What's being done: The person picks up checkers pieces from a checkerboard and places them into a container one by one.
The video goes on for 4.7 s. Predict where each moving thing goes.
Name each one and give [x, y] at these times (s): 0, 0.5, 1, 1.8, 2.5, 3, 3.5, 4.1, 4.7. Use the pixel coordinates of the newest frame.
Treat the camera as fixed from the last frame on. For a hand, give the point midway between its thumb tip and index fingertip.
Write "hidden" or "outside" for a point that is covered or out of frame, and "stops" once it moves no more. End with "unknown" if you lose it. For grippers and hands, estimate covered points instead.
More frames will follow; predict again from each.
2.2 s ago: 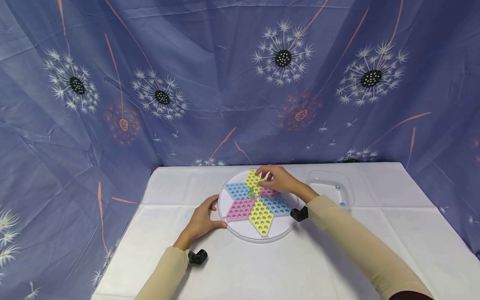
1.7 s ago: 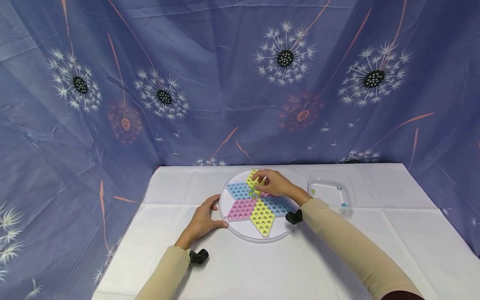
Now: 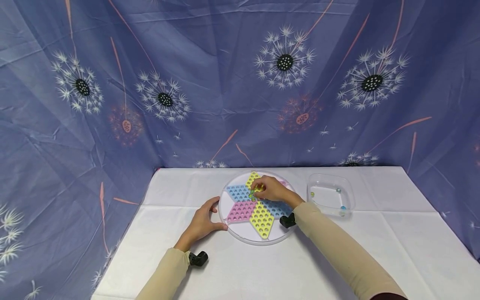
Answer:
green glass marble: [253, 192] [252, 191] [251, 189] [250, 184] [274, 175] [304, 176] [320, 179] [316, 188] [313, 193]
right hand: [257, 194] [257, 194] [255, 189] [254, 184] [279, 178] [309, 178] [323, 180] [321, 190] [319, 194]

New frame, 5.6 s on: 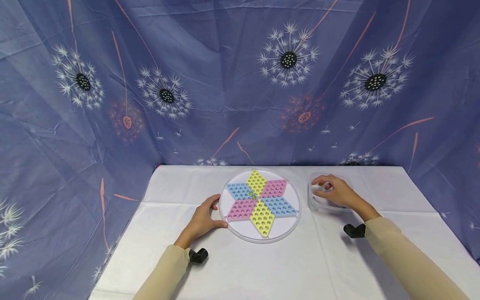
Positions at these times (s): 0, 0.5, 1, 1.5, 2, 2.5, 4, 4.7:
right hand: [318, 189] [314, 179] [298, 177] [283, 180] [272, 182] [261, 189] [258, 200] [259, 200]

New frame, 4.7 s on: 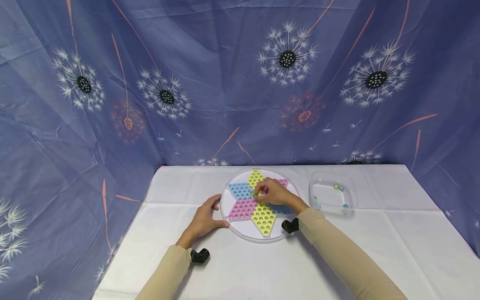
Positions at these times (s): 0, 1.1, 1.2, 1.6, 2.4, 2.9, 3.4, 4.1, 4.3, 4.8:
green glass marble: [255, 196] [252, 184] [252, 183] [253, 178] [265, 177] [287, 176] [311, 176] [321, 179] [320, 181] [318, 185]
right hand: [260, 199] [256, 185] [256, 183] [257, 180] [269, 180] [291, 179] [315, 178] [326, 181] [324, 182] [323, 187]

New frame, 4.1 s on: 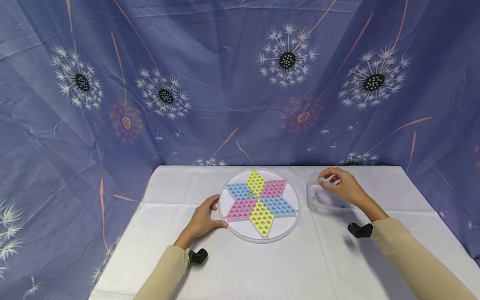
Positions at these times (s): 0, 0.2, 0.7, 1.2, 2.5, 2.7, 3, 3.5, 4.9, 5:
right hand: [324, 181] [322, 182] [321, 187] [319, 188] [319, 183] [318, 179] [314, 175] [304, 172] [261, 179] [260, 181]

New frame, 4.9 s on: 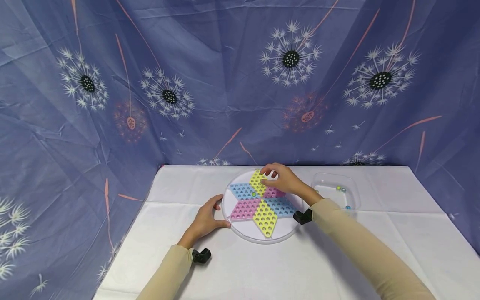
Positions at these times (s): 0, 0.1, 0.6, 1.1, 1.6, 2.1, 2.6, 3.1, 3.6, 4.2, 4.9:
green glass marble: [254, 194] [254, 194] [254, 194] [254, 193] [254, 193] [254, 194] [254, 193] [255, 193] [256, 194] [254, 190] [249, 176]
right hand: [265, 179] [263, 181] [256, 191] [258, 196] [259, 196] [258, 196] [259, 196] [259, 196] [260, 196] [258, 192] [254, 179]

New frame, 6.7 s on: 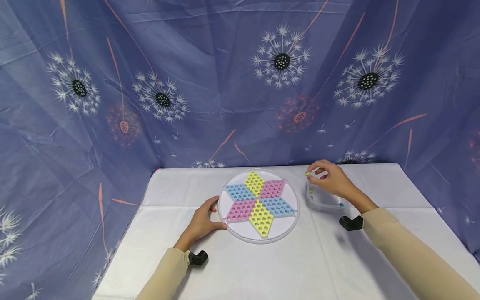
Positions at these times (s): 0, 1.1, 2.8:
green glass marble: [307, 174] [317, 183] hidden
right hand: [312, 176] [322, 184] unknown

